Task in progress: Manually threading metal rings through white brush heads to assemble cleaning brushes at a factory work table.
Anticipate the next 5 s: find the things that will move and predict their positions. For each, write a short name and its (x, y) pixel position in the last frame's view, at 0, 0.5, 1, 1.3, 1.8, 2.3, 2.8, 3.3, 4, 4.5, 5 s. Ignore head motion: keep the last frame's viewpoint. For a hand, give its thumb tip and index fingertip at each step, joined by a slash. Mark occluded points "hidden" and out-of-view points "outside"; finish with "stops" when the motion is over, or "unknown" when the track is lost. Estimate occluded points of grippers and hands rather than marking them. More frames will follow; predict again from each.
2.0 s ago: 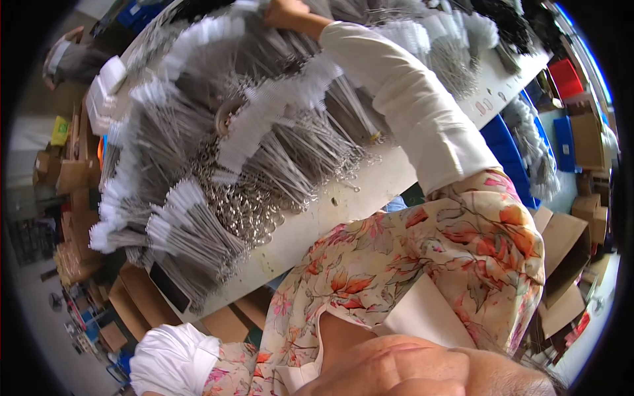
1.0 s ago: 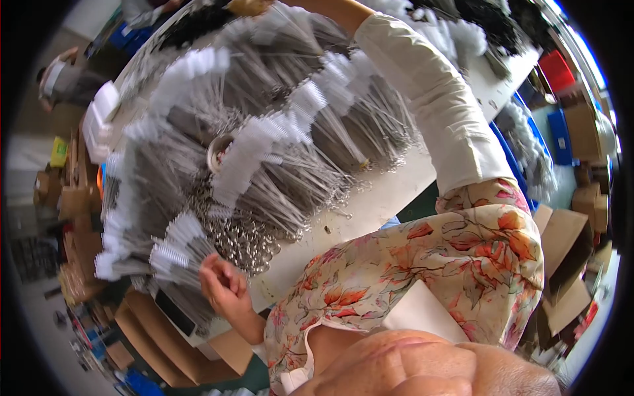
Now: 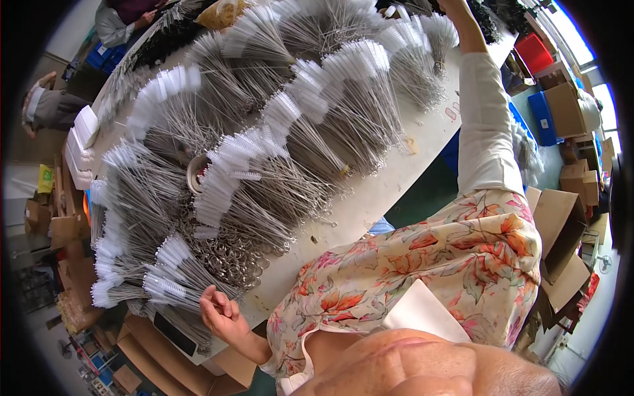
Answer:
first bunch of white wire brushes: (185, 296) (187, 297) (196, 297) (197, 292) (213, 175) (330, 202) (343, 240) (386, 172) (271, 251) (307, 235) (311, 207)
metal ring: hidden hidden hidden hidden hidden hidden hidden (242, 236) (239, 260) (253, 278) (259, 294)
left hand: (199, 301)/(210, 287) (200, 304)/(213, 290) (205, 306)/(218, 292) (202, 299)/(215, 287) (217, 231)/(207, 219) (306, 257)/(295, 252) (319, 277)/(309, 267) (237, 241)/(234, 236) (229, 277)/(234, 269) (239, 295)/(234, 284) (252, 314)/(245, 302)
right hand: outside (413, 25)/(418, 26) outside outside (214, 242)/(205, 244) (289, 211)/(282, 221) (319, 264)/(322, 261) (337, 223)/(338, 220) (249, 288)/(245, 281) (264, 309)/(260, 304) (276, 306)/(266, 309)

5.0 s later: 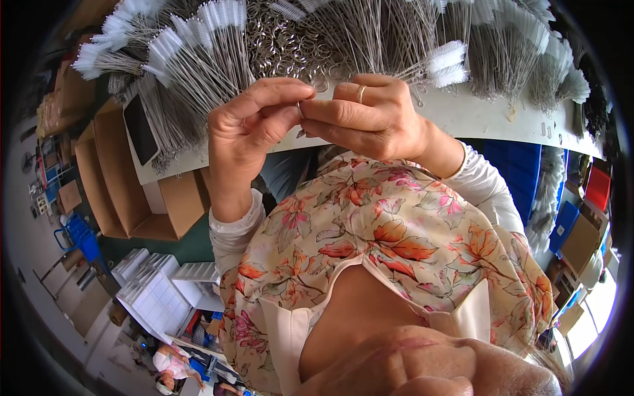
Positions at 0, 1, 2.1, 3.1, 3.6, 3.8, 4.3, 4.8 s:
first bunch of white wire brushes: (421, 71) (316, 104) (378, 109) stops
metal ring: (300, 108) (285, 92) (310, 125) (310, 125) (310, 125) (310, 125) hidden hidden
second bunch of white wire brushes: hidden hidden outside (515, 34) (557, 64) (559, 58) outside (341, 110)
thin white wire brush: hidden hidden (131, 58) (184, 16) (214, 3) (206, 21) outside (352, 120)
left hand: (291, 114)/(297, 90) (274, 99)/(273, 70) (137, 75)/(137, 70) (175, 37)/(182, 23) (219, 42)/(238, 37) (214, 60)/(233, 56) (332, 36)/(338, 9) (346, 53)/(341, 39)
right hand: (325, 127)/(317, 119) (295, 110)/(296, 106) (304, 20)/(313, 13) unknown

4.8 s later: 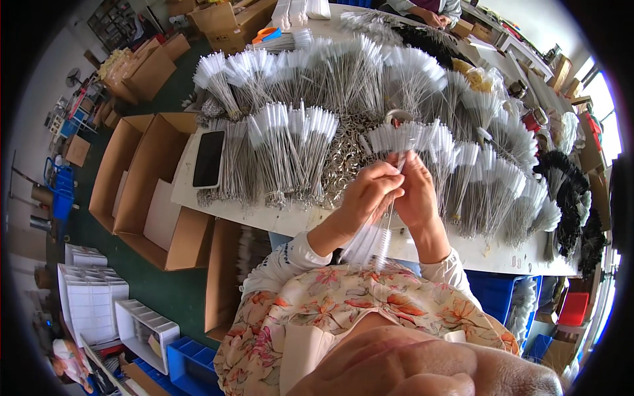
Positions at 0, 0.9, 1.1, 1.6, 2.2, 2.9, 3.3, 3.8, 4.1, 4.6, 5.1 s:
first bunch of white wire brushes: (392, 234) (392, 234) (392, 234) (392, 234) (392, 234) (383, 230) (389, 210) (378, 220) (377, 216) (405, 224) (396, 218)
metal ring: hidden (392, 215) (382, 212) (385, 246) (337, 228) (357, 213) (365, 199) (362, 202) (358, 194) (360, 192) (357, 185)
second bunch of white wire brushes: (379, 220) (404, 229) (402, 228) (423, 259) (399, 229) (391, 229) (399, 208) (393, 218) (392, 213) (420, 218) (410, 214)
left hand: (394, 186)/(396, 177) (393, 228)/(400, 189) (390, 224)/(396, 192) (398, 251)/(399, 237) (348, 226)/(344, 225) (367, 213)/(373, 197) (375, 194)/(382, 176) (373, 192)/(389, 177) (376, 191)/(389, 171) (378, 190)/(392, 170) (376, 186)/(386, 168)
right hand: (415, 154)/(403, 154) (404, 218)/(401, 225) (397, 219)/(391, 224) (403, 242)/(395, 254) (382, 246)/(381, 243) (386, 221)/(380, 220) (393, 185)/(383, 188) (396, 203)/(390, 197) (396, 194)/(388, 198) (413, 185)/(406, 190) (398, 191)/(392, 196)

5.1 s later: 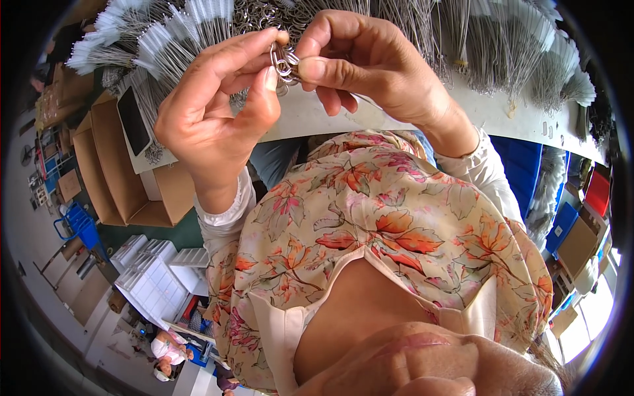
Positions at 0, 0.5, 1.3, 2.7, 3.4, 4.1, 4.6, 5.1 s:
first bunch of white wire brushes: (347, 91) (306, 104) (289, 99) (207, 208) hidden hidden hidden hidden
metal ring: (278, 59) (283, 69) (263, 71) hidden hidden hidden hidden hidden
second bunch of white wire brushes: (352, 94) (309, 107) (292, 101) (210, 201) hidden hidden hidden hidden
left hand: (269, 68)/(264, 36) (265, 76)/(274, 41) (247, 67)/(253, 51) (217, 171)/(222, 169) (241, 169)/(244, 162) (143, 0)/(134, 6) unknown
right hand: (304, 65)/(306, 72) (296, 61)/(300, 69) (286, 75)/(285, 78) (274, 140)/(272, 135) (286, 139)/(284, 135) outside outside outside

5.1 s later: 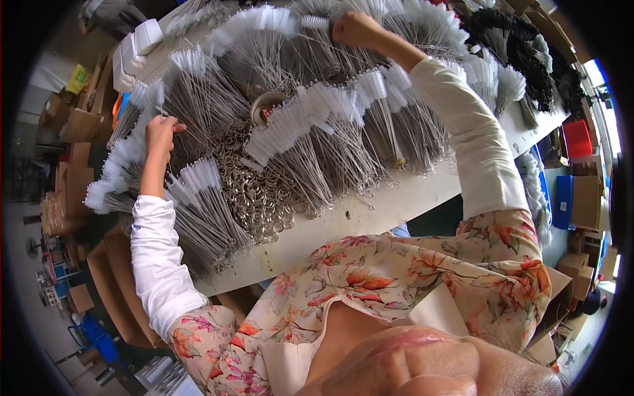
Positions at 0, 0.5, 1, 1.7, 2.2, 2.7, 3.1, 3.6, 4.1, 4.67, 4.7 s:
third bunch of white wire brushes: (327, 25) (365, 14) (405, 8) (252, 213) (329, 208) (328, 248) (425, 178) (379, 217) (337, 237) stops
metal ring: hidden hidden hidden hidden hidden hidden hidden (277, 222) (278, 239) (278, 252) (276, 253)
small white wire brush: (161, 107) (104, 129) (266, 189) (230, 225) hidden hidden hidden hidden hidden hidden hidden
left hand: (176, 116)/(175, 122) (112, 118)/(118, 109) (265, 203)/(281, 204) (267, 191)/(263, 190) (298, 219)/(280, 208) (311, 251)/(303, 240) (298, 237)/(296, 232) (283, 224)/(277, 225) (270, 239)/(267, 233) (268, 250)/(269, 240) (268, 254)/(267, 244)
right hand: (336, 35)/(337, 32) (385, 2)/outside (398, 15)/(407, 14) (275, 221)/(259, 188) (325, 147)/(308, 156) (313, 246)/(311, 244) (381, 205)/(383, 203) (331, 223)/(331, 219) (291, 261)/(287, 255) (292, 266)/(287, 264) (292, 267)/(287, 266)

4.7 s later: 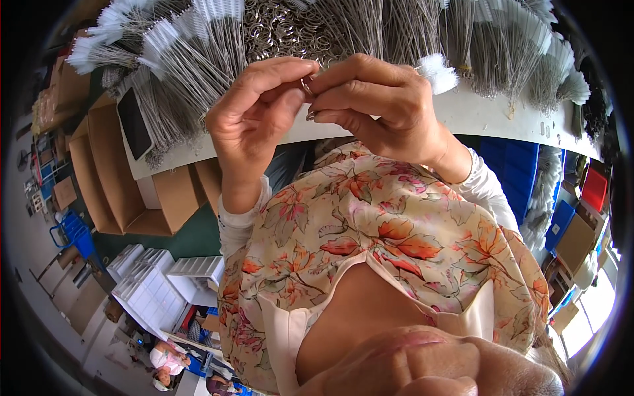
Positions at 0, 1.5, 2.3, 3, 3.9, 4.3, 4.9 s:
third bunch of white wire brushes: (406, 84) (324, 100) (326, 99) (367, 105) (387, 100) stops
metal ring: (307, 86) (288, 82) (302, 89) (308, 93) (306, 88) (314, 123) (320, 114)
thin white wire brush: hidden hidden hidden hidden hidden (187, 49) (174, 55)
left hand: (292, 86)/(299, 66) (281, 89)/(273, 60) (295, 94)/(291, 68) (300, 98)/(299, 71) (298, 88)/(303, 70) (190, 51)/(181, 58) (148, 52)/(155, 48)
right hand: (324, 115)/(320, 106) (313, 88)/(307, 86) (314, 92)/(313, 95) (324, 86)/(315, 80) (329, 101)/(322, 91) (331, 119)/(328, 113) (425, 5)/(428, 1)

